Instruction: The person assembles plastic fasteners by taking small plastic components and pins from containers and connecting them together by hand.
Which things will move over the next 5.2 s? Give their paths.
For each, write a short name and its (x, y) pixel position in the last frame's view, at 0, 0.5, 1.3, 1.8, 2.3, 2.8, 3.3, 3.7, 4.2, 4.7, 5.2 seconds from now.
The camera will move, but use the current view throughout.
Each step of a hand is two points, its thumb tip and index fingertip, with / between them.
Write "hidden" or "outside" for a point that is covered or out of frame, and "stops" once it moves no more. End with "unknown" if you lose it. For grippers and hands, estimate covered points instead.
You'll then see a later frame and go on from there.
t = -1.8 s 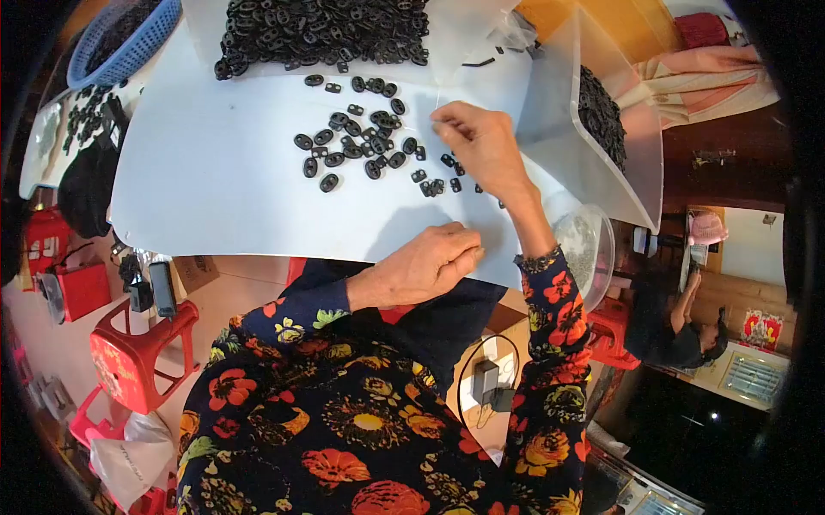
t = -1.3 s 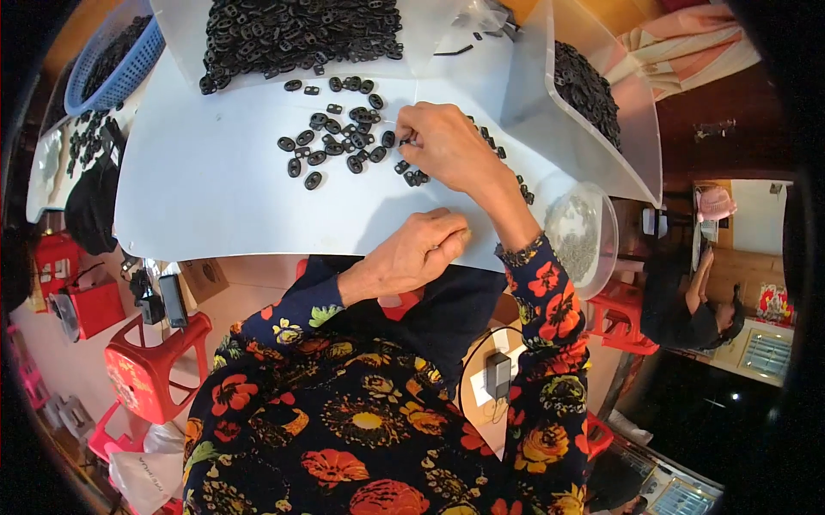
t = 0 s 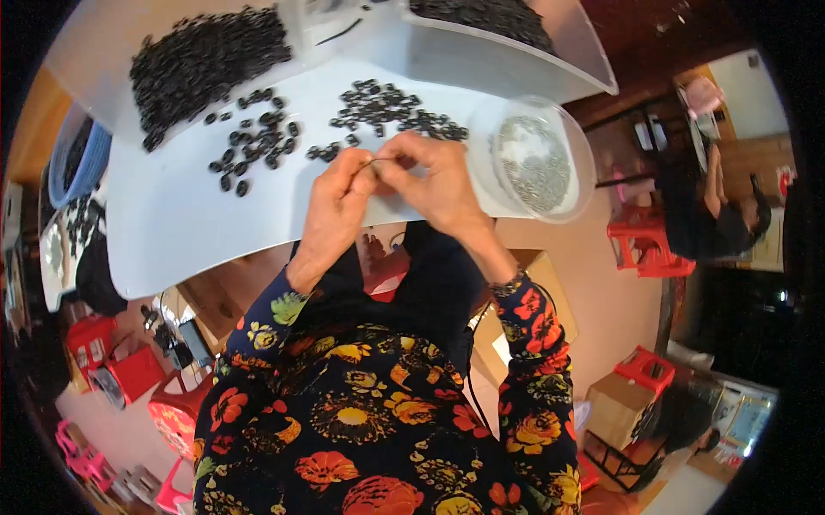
small black plastic insert: (374, 162) (378, 178) (381, 180) (385, 176) (389, 173) (387, 174) (387, 174) (384, 169) (373, 165) (389, 159) (387, 165)
left hand: (370, 169)/(375, 168) (375, 175)/(383, 177) (377, 178)/(385, 178) (374, 177)/(382, 174) (379, 179)/(383, 180) (376, 180)/(381, 180) (381, 182)/(384, 179) (376, 177)/(380, 174) (372, 174)/(371, 174) (319, 178)/(329, 178) (266, 128)/(273, 114)
right hand: (384, 162)/(385, 161) (517, 133)/(516, 129) (528, 146)/(533, 143) (404, 169)/(400, 164) (394, 162)/(394, 154) (395, 166)/(393, 154) (390, 162)/(390, 166) (385, 155)/(387, 164) (373, 154)/(377, 164) (389, 160)/(388, 159) (389, 165)/(389, 161)

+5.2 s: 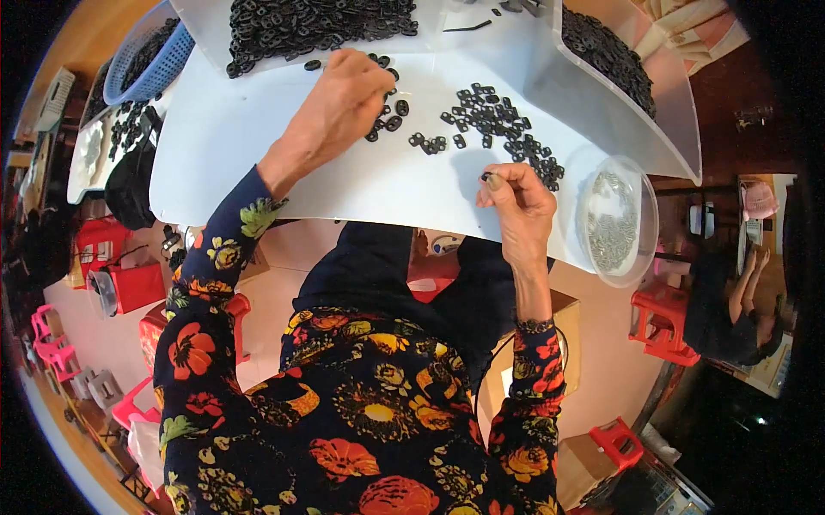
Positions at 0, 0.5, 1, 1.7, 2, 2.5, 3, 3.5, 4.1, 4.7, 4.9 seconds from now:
black oval fastener shell: hidden hidden hidden (483, 158) (487, 157) (485, 159) (490, 167) (493, 167) (489, 169) (485, 173) (486, 177)
left hand: (374, 95)/(387, 84) (395, 109)/(413, 96) (414, 112)/(420, 101) (474, 152)/(479, 167) (475, 150)/(481, 162) (474, 151)/(477, 164) (481, 160)/(472, 172) (486, 165)/(471, 182) (483, 161)/(472, 178) (482, 162)/(465, 177) (484, 167)/(465, 180)
right hand: (490, 177)/(490, 173) (489, 181)/(489, 179) (486, 182)/(487, 180) (497, 179)/(499, 166) (489, 180)/(495, 164) (485, 181)/(497, 157) (484, 181)/(497, 155) (488, 179)/(498, 158) (479, 184)/(492, 157) (470, 185)/(484, 165) (472, 185)/(486, 171)

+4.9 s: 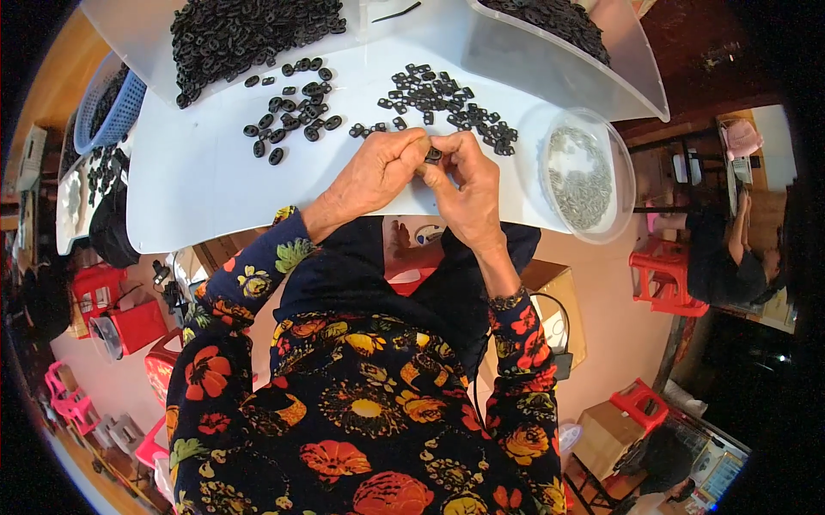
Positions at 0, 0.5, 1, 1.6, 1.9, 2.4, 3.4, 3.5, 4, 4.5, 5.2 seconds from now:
black oval fastener shell: (433, 154) (434, 155) (433, 152) (553, 30) hidden hidden hidden hidden hidden hidden hidden
small black plastic insert: hidden hidden hidden hidden hidden hidden hidden hidden (363, 108) (368, 105) (428, 161)
left hand: (427, 144)/(413, 161) (427, 146)/(410, 161) (426, 142)/(414, 160) (414, 146)/(410, 171) (417, 184)/(411, 201) (425, 198)/(414, 206) (429, 202)/(424, 207) (430, 202)/(424, 208) (428, 202)/(420, 208) (422, 190)/(417, 200) (414, 152)/(430, 160)
right hand: (421, 165)/(433, 148) (421, 163)/(435, 151) (424, 161)/(431, 147) (530, 69)/(528, 48) (409, 84)/(403, 77) (375, 135)/(374, 120) (350, 116)/(338, 106) (365, 102)/(354, 91) (376, 103)/(373, 95) (376, 108)/(378, 101) (435, 154)/(433, 153)

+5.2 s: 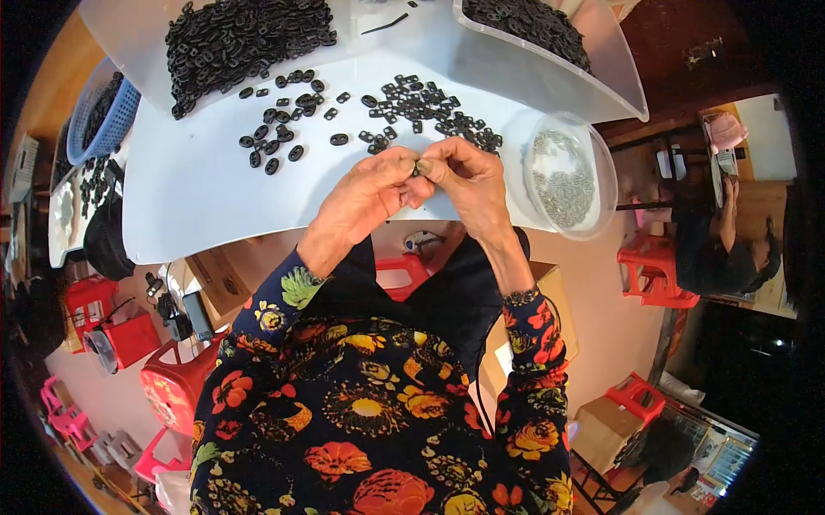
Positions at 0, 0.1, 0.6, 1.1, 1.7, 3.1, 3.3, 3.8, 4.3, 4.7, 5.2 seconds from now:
right hand: (423, 160)/(421, 160) (427, 164)/(425, 164) (433, 167)/(434, 163) (480, 158)/(478, 157) (558, 150)/(556, 147) (560, 149)/(560, 148) (565, 143)/(568, 140) (467, 172)/(471, 168) (457, 171)/(458, 163) (457, 169)/(461, 159) (454, 167)/(451, 154)

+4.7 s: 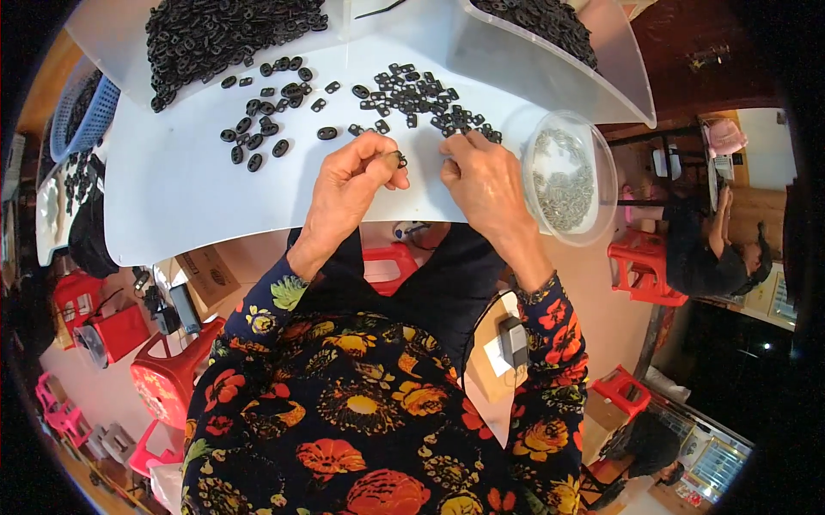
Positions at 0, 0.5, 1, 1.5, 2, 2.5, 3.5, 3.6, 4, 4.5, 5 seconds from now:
small black plastic insert: (401, 160) (404, 161) (415, 164) (418, 165) (419, 166) (420, 168) (414, 161) (419, 163) (417, 161) (429, 160) (427, 164)
left hand: (390, 157)/(399, 162) (393, 158)/(400, 162) (402, 167)/(410, 166) (406, 169)/(414, 168) (408, 170)/(412, 172) (410, 171)/(415, 172) (413, 171)/(413, 170) (412, 171)/(413, 170) (415, 169)/(414, 171) (349, 140)/(355, 129) (317, 136)/(331, 118)
right hand: (454, 166)/(458, 156) (450, 164)/(447, 150) (435, 157)/(430, 148) (429, 158)/(434, 146) (429, 157)/(436, 146) (429, 155)/(426, 155) (421, 153)/(424, 165) (425, 150)/(426, 163) (422, 156)/(425, 164) (427, 164)/(430, 161) (426, 167)/(429, 162)

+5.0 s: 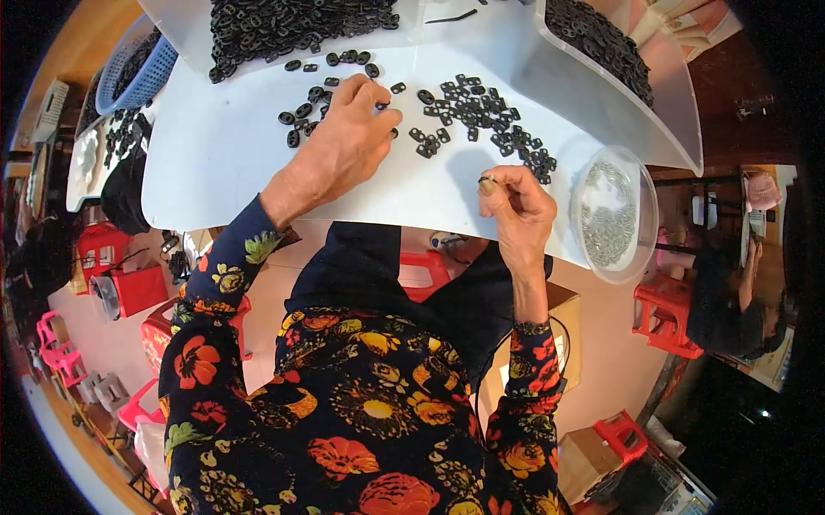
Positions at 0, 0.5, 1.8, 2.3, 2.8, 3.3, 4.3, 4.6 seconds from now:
left hand: (380, 134)/(397, 118) (387, 143)/(396, 127) (477, 152)/(476, 168) (473, 160)/(482, 162) (464, 152)/(473, 155) (465, 152)/(472, 162) (483, 161)/(475, 180) (483, 158)/(474, 178)
right hand: (483, 184)/(487, 179) (487, 184)/(489, 179) (489, 179)/(499, 157) (487, 183)/(492, 161) (485, 185)/(489, 164) (486, 183)/(494, 161) (491, 182)/(499, 157) (476, 189)/(491, 160)

